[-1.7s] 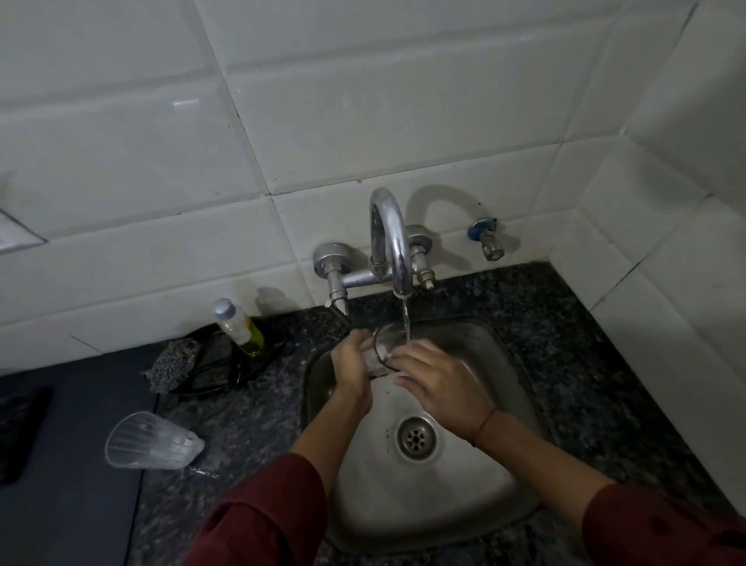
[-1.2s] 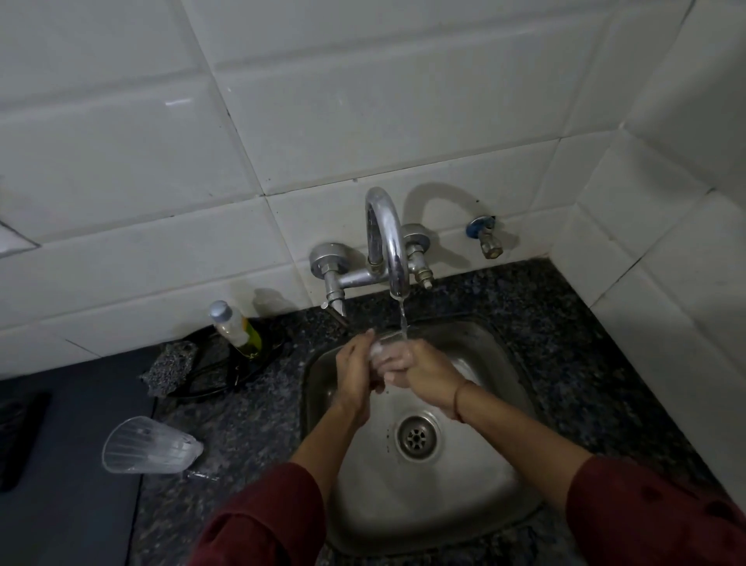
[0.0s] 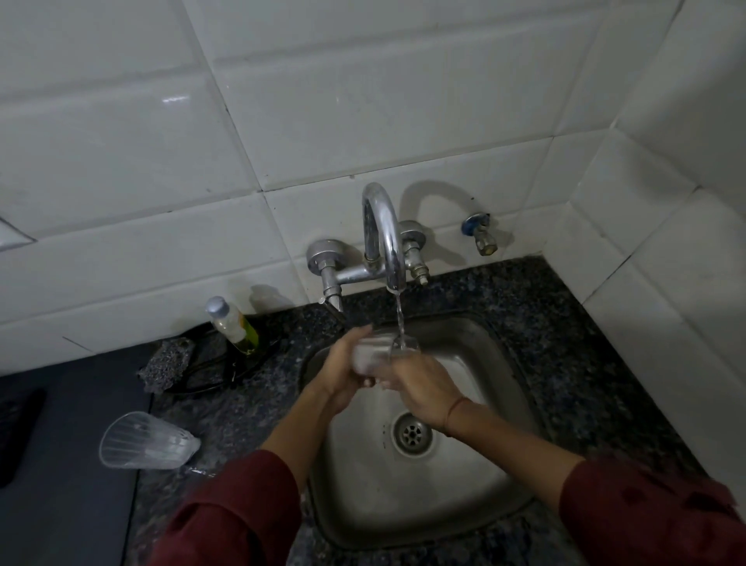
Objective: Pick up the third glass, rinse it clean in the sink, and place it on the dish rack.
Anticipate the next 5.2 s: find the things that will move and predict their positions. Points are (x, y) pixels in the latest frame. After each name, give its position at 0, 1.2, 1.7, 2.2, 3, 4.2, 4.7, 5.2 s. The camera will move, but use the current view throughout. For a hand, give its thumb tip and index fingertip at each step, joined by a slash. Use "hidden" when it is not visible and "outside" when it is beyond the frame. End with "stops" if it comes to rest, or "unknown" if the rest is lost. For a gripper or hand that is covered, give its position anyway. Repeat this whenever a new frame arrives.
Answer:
left hand: (376, 329)/(391, 343) (366, 338)/(383, 358) (371, 333)/(379, 351) (372, 335)/(387, 361) (374, 328)/(384, 346) (381, 332)/(390, 347) (374, 339)/(387, 363) (377, 334)/(388, 346)
right hand: (381, 375)/(370, 360) (386, 385)/(363, 374) (387, 374)/(375, 362) (385, 388)/(366, 373) (381, 374)/(371, 359) (383, 375)/(369, 360) (380, 396)/(363, 382) (378, 372)/(365, 358)

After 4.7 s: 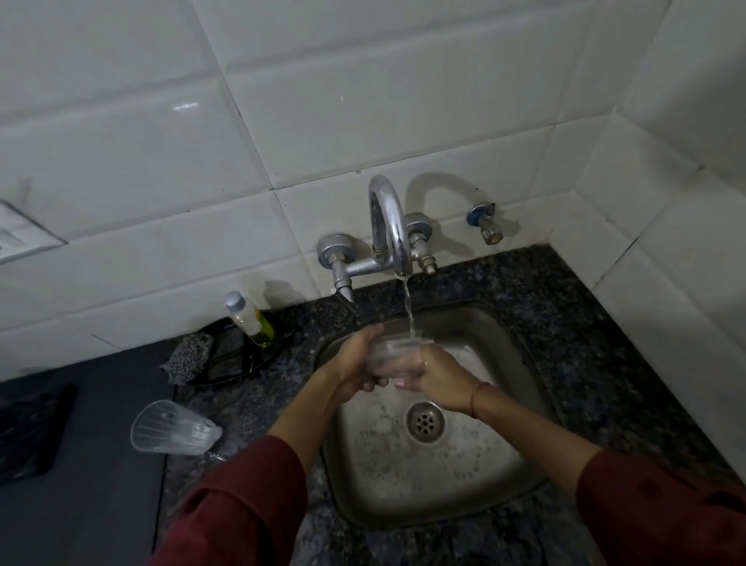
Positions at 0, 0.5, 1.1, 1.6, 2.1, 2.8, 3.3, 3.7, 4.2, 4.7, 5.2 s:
left hand: (384, 327)/(398, 350) (387, 321)/(398, 333) (391, 329)/(403, 347) (383, 334)/(394, 356) (384, 336)/(401, 355) (377, 325)/(401, 335) (378, 321)/(399, 340) (375, 326)/(390, 343) (378, 324)/(386, 338) (373, 331)/(385, 354) (378, 319)/(389, 336)
right hand: (392, 380)/(375, 368) (389, 358)/(376, 345) (392, 375)/(380, 359) (392, 378)/(379, 363) (386, 380)/(373, 368) (382, 369)/(375, 362) (408, 347)/(401, 342) (397, 353)/(389, 351) (400, 346)/(396, 342) (393, 361)/(387, 355) (402, 343)/(395, 343)

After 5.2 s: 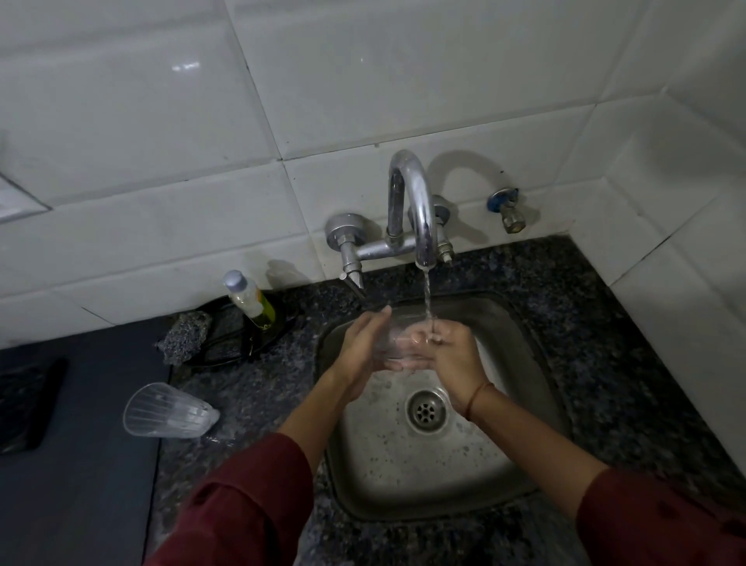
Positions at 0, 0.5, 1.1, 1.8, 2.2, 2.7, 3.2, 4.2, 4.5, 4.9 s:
smooth clear drinking glass: (402, 342) (395, 350) (408, 352) (440, 359) (440, 351) (415, 330) (415, 335) (398, 358) (399, 349) (405, 351)
left hand: (389, 307)/(398, 326) (389, 325)/(401, 356) (391, 316)/(400, 330) (410, 314)/(443, 332) (423, 304)/(443, 320) (394, 319)/(416, 333) (408, 312)/(424, 323) (403, 334)/(416, 350) (401, 321)/(420, 344) (408, 328)/(427, 354)
right hand: (413, 335)/(406, 334) (401, 370)/(392, 364) (405, 346)/(399, 343) (448, 334)/(419, 340) (449, 326)/(420, 343) (451, 321)/(436, 316) (402, 357)/(401, 348) (403, 376)/(401, 370) (407, 365)/(403, 367) (420, 358)/(416, 364)

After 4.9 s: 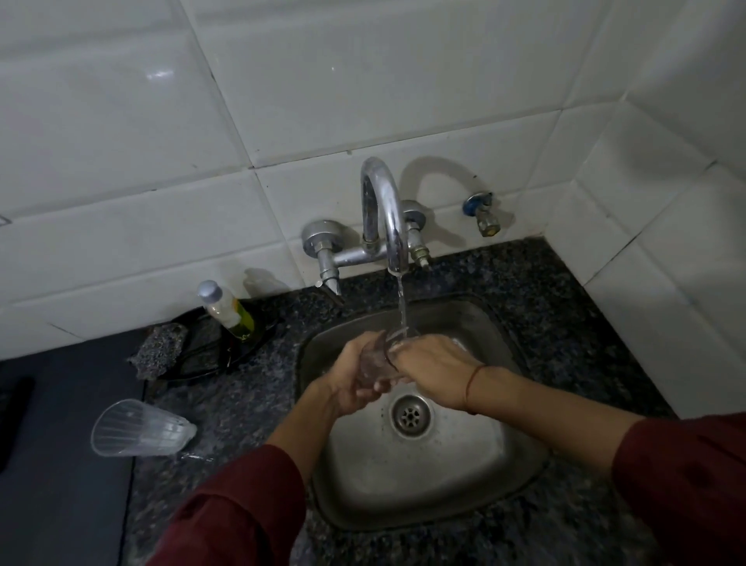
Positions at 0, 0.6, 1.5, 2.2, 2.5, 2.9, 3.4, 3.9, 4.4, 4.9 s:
smooth clear drinking glass: (384, 357) (387, 352) (401, 353) (409, 364) (414, 361) (414, 331) (398, 358) (420, 361) (396, 373) (395, 346)
left hand: (387, 333)/(406, 359) (382, 325)/(399, 336) (381, 331)/(393, 338) (390, 346)/(413, 343) (400, 345)/(419, 341) (385, 347)/(399, 344) (352, 322)/(332, 298) (355, 312)/(328, 273) (372, 326)/(392, 332) (360, 320)/(382, 327)
right hand: (398, 364)/(394, 370) (379, 368)/(375, 372) (391, 343)/(378, 348) (401, 337)/(407, 346) (409, 334)/(403, 343) (396, 319)/(426, 318) (378, 379)/(398, 328) (393, 368)/(424, 325) (370, 359)/(380, 337) (360, 358)/(387, 323)

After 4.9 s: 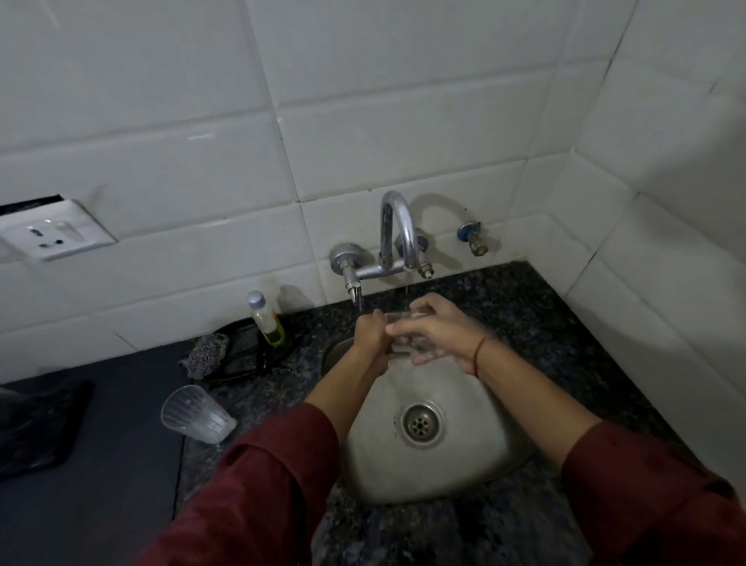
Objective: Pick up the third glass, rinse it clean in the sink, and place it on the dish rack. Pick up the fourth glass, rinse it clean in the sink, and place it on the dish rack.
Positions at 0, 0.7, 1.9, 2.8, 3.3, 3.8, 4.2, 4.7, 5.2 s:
smooth clear drinking glass: (410, 333) (398, 328) (389, 402) outside (11, 399) (18, 399) (24, 399) stops
left hand: (380, 317)/(398, 323) (374, 330)/(384, 341) (357, 412)/(368, 413) outside (22, 480)/(12, 477) (32, 473)/(16, 472) (39, 466)/(28, 467) (130, 431)/(127, 429) (171, 458)/(165, 450)
right hand: (386, 333)/(404, 312) (381, 321)/(397, 304) (371, 396)/(396, 378) outside outside/(7, 380) (4, 410)/(10, 378) (32, 410)/(20, 380) (133, 374)/(108, 373) (173, 449)/(193, 389)

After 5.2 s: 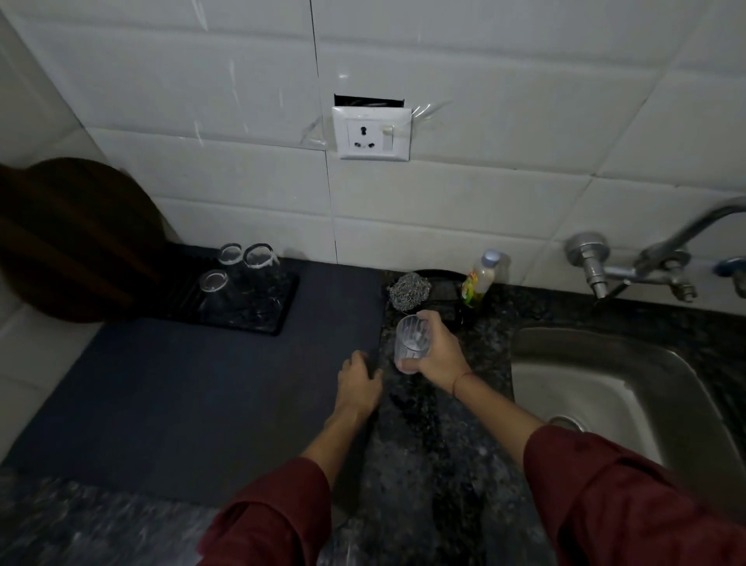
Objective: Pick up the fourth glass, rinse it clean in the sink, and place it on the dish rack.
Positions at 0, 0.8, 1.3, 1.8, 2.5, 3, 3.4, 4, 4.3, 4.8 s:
ribbed clear drinking glass: (411, 343) (589, 361) (658, 353) (669, 336) (633, 343) (630, 358) (631, 360) (640, 352) stops
left hand: (379, 371)/(368, 361) (555, 330)/(544, 321) (628, 278)/(625, 299) (646, 293)/(610, 304) (617, 324)/(619, 336) (621, 338)/(638, 362) (626, 336)/(642, 355) (621, 330)/(637, 352) (612, 323)/(628, 342) (628, 325)/(634, 337)
right hand: (396, 366)/(416, 318) (581, 371)/(612, 342) (658, 369)/(683, 340) (663, 349)/(692, 319) (678, 372)/(679, 352) (666, 376)/(655, 368) (660, 383)/(644, 370) (666, 368)/(658, 359) (674, 364)/(666, 351) (672, 365)/(663, 356)

